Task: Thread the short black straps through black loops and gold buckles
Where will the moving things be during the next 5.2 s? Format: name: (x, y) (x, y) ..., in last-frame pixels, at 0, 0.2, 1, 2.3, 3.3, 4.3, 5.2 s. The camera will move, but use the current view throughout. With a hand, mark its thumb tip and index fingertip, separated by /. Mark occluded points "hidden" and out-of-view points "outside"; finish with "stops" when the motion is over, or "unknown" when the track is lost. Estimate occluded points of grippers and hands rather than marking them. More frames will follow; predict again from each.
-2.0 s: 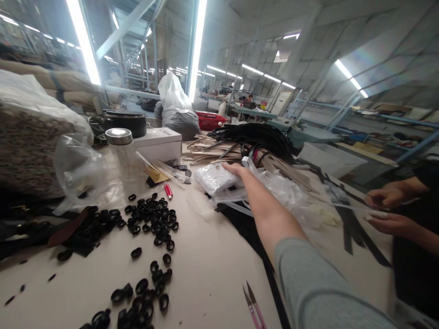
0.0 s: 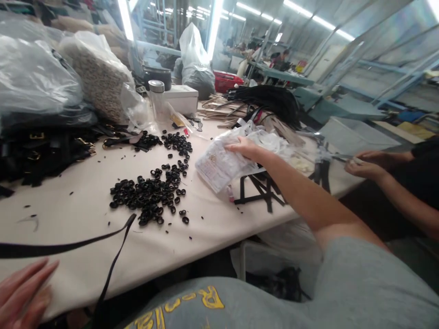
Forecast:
clear plastic packaging bag: (223, 162) (227, 168) (192, 191) (196, 191) (205, 208) (212, 206) (222, 204)
stack of white paper-wrapped buckles: (223, 164) (227, 170) (192, 192) (196, 191) (205, 208) (212, 208) (224, 207)
right hand: (225, 150)/(228, 145) (234, 157)/(236, 160) (213, 180)/(210, 186) (228, 179)/(227, 173) (233, 212)/(237, 197) (227, 216)/(231, 194) (231, 194)/(226, 185)

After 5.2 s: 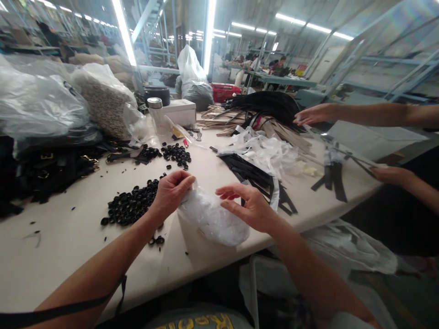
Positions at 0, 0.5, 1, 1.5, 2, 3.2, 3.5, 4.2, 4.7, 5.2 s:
clear plastic packaging bag: (213, 216) (210, 214) (213, 214) (215, 211) (218, 214) (218, 215) (219, 213) stops
left hand: (195, 179)/(191, 184) (196, 176)/(191, 182) (192, 192)/(195, 185) (204, 192)/(205, 184) (205, 168)/(202, 186) (207, 171)/(202, 189) (206, 172)/(201, 188) (206, 170)/(200, 186) (205, 169)/(204, 185) (204, 170)/(199, 187)
right hand: (221, 204)/(217, 194) (198, 180)/(195, 181) (205, 187)/(207, 191) (213, 180)/(213, 179) (220, 190)/(215, 194) (230, 206)/(224, 203) (229, 195)/(228, 199) (232, 193)/(229, 199) (229, 191)/(221, 191) (232, 193)/(230, 197)

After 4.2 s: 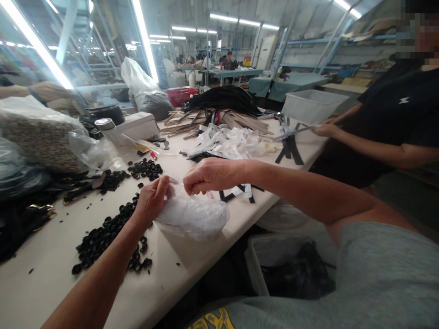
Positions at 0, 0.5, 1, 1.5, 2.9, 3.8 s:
left hand: (167, 177)/(167, 194) (165, 177)/(171, 192) (165, 177)/(166, 195) (146, 171)/(164, 180) (195, 212)/(203, 212) (198, 212)/(197, 199)
right hand: (194, 190)/(193, 197) (195, 189)/(190, 191) (194, 190)/(194, 194) (211, 207)/(203, 188) (214, 199)/(206, 196) (215, 186)/(213, 188)

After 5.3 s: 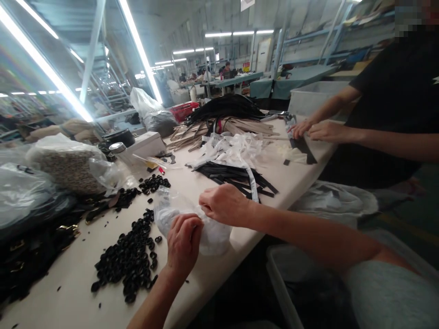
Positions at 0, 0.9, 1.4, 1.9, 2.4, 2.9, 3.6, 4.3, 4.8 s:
clear plastic packaging bag: (192, 219) (192, 210) (199, 217) (200, 216) (199, 222) (194, 220) (195, 220) (188, 199) (191, 198)
stack of white paper-wrapped buckles: (197, 229) (194, 221) (202, 227) (201, 228) (201, 230) (196, 229) (195, 222) (188, 199) (191, 196)
left hand: (197, 222)/(201, 222) (194, 227)/(198, 229) (205, 215)/(201, 202) (189, 224)/(187, 229) (172, 218)/(181, 216) (162, 216)/(169, 212) (170, 240)/(175, 220) (171, 208)/(177, 213) (173, 225)/(168, 238)
right hand: (204, 204)/(203, 204) (207, 197)/(215, 200) (209, 187)/(216, 198) (212, 183)/(219, 193) (200, 212)/(189, 197) (211, 207)/(222, 203) (220, 251)/(220, 228) (208, 187)/(209, 197) (214, 202)/(221, 209)

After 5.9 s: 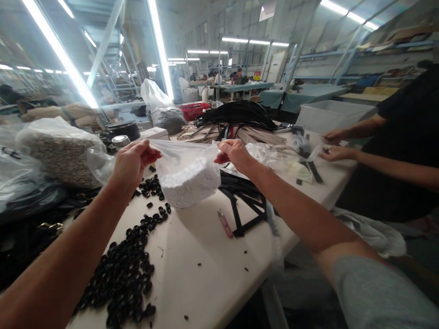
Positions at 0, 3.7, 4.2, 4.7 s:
right hand: (214, 145)/(220, 155) outside outside outside

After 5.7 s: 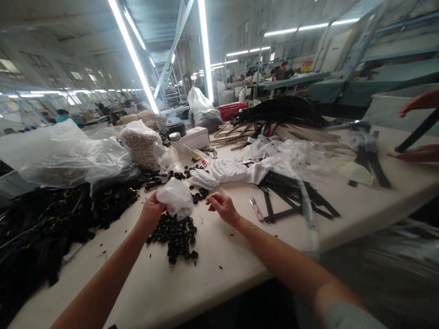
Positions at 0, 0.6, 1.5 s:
clear plastic packaging bag: (176, 197) (155, 162) (155, 162)
small white packet of buckles: (201, 179) (203, 179) (180, 197)
left hand: (171, 195)/(167, 190) (204, 195)/(204, 191) (202, 276)/(213, 259)
right hand: (207, 198)/(207, 201) (215, 192)/(213, 180) (190, 202)/(188, 192)

